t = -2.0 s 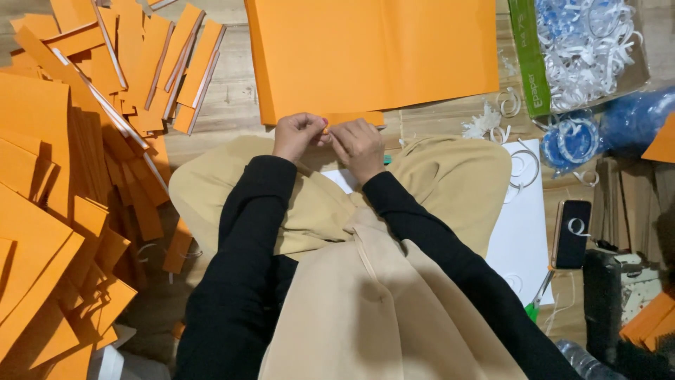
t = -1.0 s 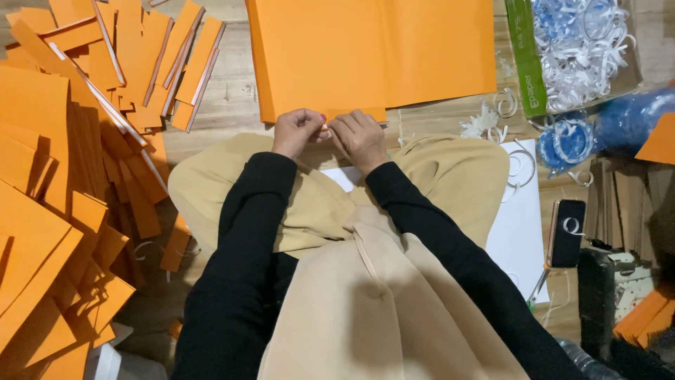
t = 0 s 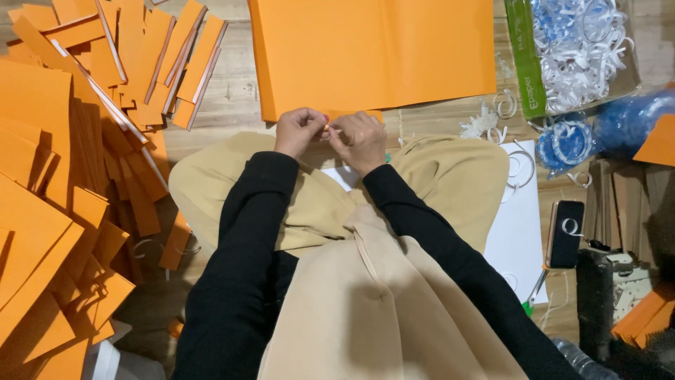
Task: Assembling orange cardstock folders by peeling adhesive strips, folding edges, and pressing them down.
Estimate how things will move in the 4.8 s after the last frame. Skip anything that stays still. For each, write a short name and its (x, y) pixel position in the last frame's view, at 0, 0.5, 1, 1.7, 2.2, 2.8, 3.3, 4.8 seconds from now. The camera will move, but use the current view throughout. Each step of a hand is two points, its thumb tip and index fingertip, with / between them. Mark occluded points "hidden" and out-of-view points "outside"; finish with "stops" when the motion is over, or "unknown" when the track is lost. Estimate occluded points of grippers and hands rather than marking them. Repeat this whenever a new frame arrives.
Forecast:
orange adhesive strip: (351, 115) (351, 115) (344, 89) (352, 96) (361, 92) (330, 100) (323, 100) (317, 102)
left hand: (325, 118)/(326, 120) (326, 118)/(326, 121) (298, 103)/(300, 105) (324, 116)/(316, 117) (359, 97)/(348, 59) (324, 81)/(323, 65) (263, 80)/(261, 72) (301, 106)/(298, 101)
right hand: (330, 129)/(333, 128) (329, 131)/(331, 127) (422, 91)/(422, 90) (334, 136)/(340, 109) (382, 98)/(383, 88) (340, 102)/(340, 100) (327, 97)/(332, 98) (321, 99)/(330, 101)

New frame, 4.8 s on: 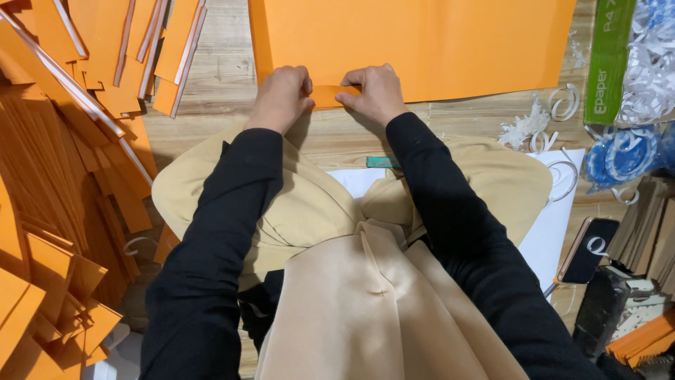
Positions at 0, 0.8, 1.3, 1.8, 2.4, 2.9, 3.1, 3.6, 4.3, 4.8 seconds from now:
orange adhesive strip: (330, 96) (346, 92) (356, 92) (354, 93) (346, 90) stops
small green flat tool: (382, 161) (382, 161) (382, 161) (382, 161) (382, 161) (382, 161) (382, 161) (382, 161) (371, 110) (290, 120)
left hand: (310, 101)/(306, 95) (315, 104)/(322, 102) (323, 124)/(345, 100) (326, 123)/(347, 100) (328, 128)/(347, 100) (329, 128)/(343, 101) (325, 129)/(333, 106) (299, 122)/(299, 116) (283, 110)/(302, 108) (282, 115)/(289, 64)
right hand: (335, 93)/(345, 96) (338, 95)/(352, 95) (370, 99)/(404, 83) (369, 98)/(400, 88) (369, 95)/(386, 89) (357, 127)/(352, 105) (371, 127)/(369, 107) (384, 134)/(393, 117) (370, 121)/(376, 102) (295, 138)/(289, 126)

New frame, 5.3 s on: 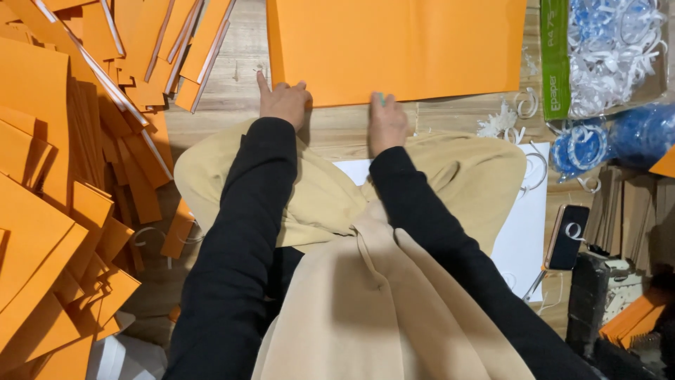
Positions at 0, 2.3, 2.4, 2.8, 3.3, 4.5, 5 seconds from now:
large orange cardstock sheet: (395, 51) outside (295, 13) (258, 30) (259, 23) (303, 32) (289, 13)
small green flat tool: (381, 100) (361, 167) stops
left hand: (291, 103)/(307, 108) (277, 18)/(256, 11) (268, 38)/(253, 36) (249, 79)/(240, 87) (248, 70)/(234, 80) (103, 43)/(90, 24) (75, 12)/(78, 23)

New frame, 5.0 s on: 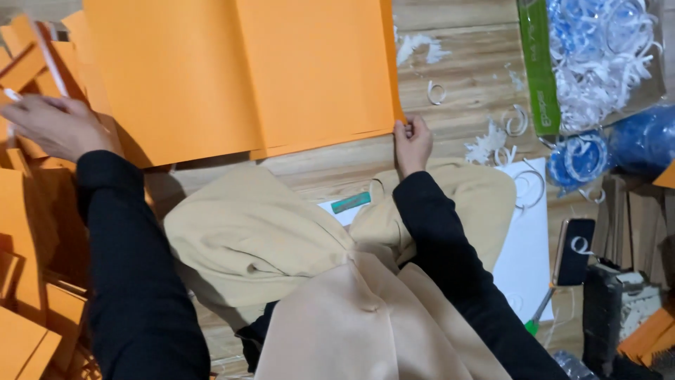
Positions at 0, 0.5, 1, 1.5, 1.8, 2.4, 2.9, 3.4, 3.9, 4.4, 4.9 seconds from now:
large orange cardstock sheet: (248, 76) (253, 101) stops
orange adhesive strip: (40, 58) (315, 92) (369, 155) (352, 163) (354, 167) (357, 164) (355, 163) (354, 163) (355, 162) (354, 164) (350, 132)
left hand: (43, 98)/(46, 108) (274, 137)/(271, 143) (330, 173)/(320, 162) (323, 167)/(318, 166) (322, 166)/(317, 166) (323, 168)/(324, 169) (323, 169)/(324, 170) (325, 168)/(326, 168) (327, 169)/(328, 168) (325, 170)/(326, 169) (303, 159)/(303, 161)
right hand: (400, 123)/(399, 123) (416, 127)/(429, 120) (395, 146)/(402, 139) (350, 183)/(349, 177) (339, 190)/(341, 186) (328, 185)/(333, 183) (329, 184)/(332, 182) (331, 185)/(335, 182) (330, 186)/(336, 183) (337, 183)/(340, 184) (534, 150)/(544, 143)

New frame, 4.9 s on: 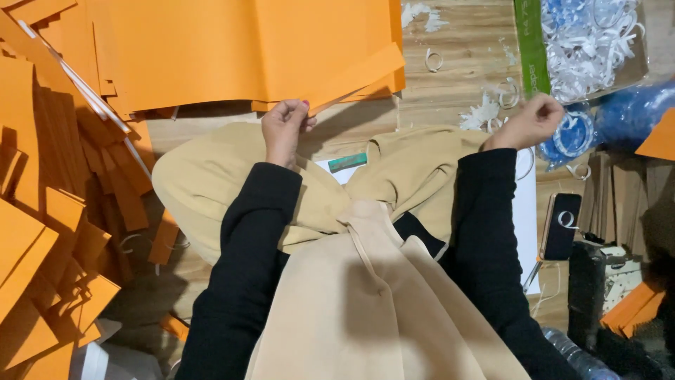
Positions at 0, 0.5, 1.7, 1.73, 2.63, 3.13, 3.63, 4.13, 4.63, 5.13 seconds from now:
large orange cardstock sheet: (255, 51) (255, 51) (260, 34) (260, 34) (262, 37) (268, 25) stops
orange adhesive strip: (353, 77) (354, 91) (350, 79) (350, 79) (345, 85) (346, 88) stops
left hand: (306, 103)/(306, 106) (342, 99)/(340, 88) (365, 82)/(351, 85) (365, 82)/(350, 84) (362, 86)/(352, 84) (356, 88)/(352, 82) (359, 88)/(352, 79) stops
right hand: (527, 105)/(536, 95) (357, 106)/(354, 100) (401, 58)/(400, 59) (401, 58)/(400, 59) (401, 58)/(400, 60) (415, 72)/(415, 69) (455, 102)/(471, 99) (442, 105)/(448, 103) unknown

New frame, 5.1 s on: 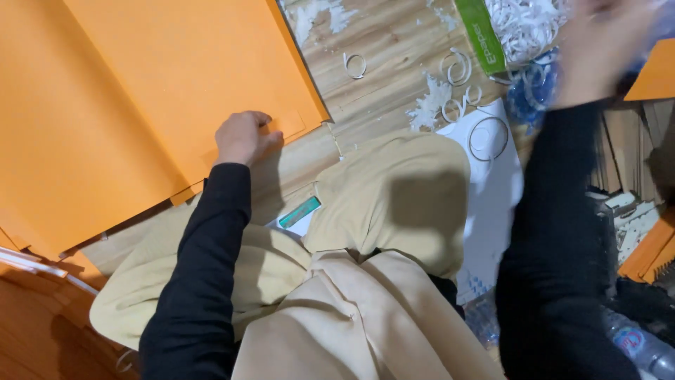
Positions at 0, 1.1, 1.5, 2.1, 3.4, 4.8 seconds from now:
orange adhesive strip: (258, 138) (261, 134) (261, 132) (239, 143) (247, 140) (249, 137)
left hand: (281, 135)/(270, 124) (276, 130)/(270, 123) (268, 127)/(264, 122) (213, 171)/(200, 168) (216, 166)/(207, 169) (210, 164)/(207, 168)
right hand: outside (298, 160)/(283, 135) (301, 163)/(286, 135) (301, 166)/(283, 136) (296, 167)/(277, 138) (296, 168)/(278, 139)

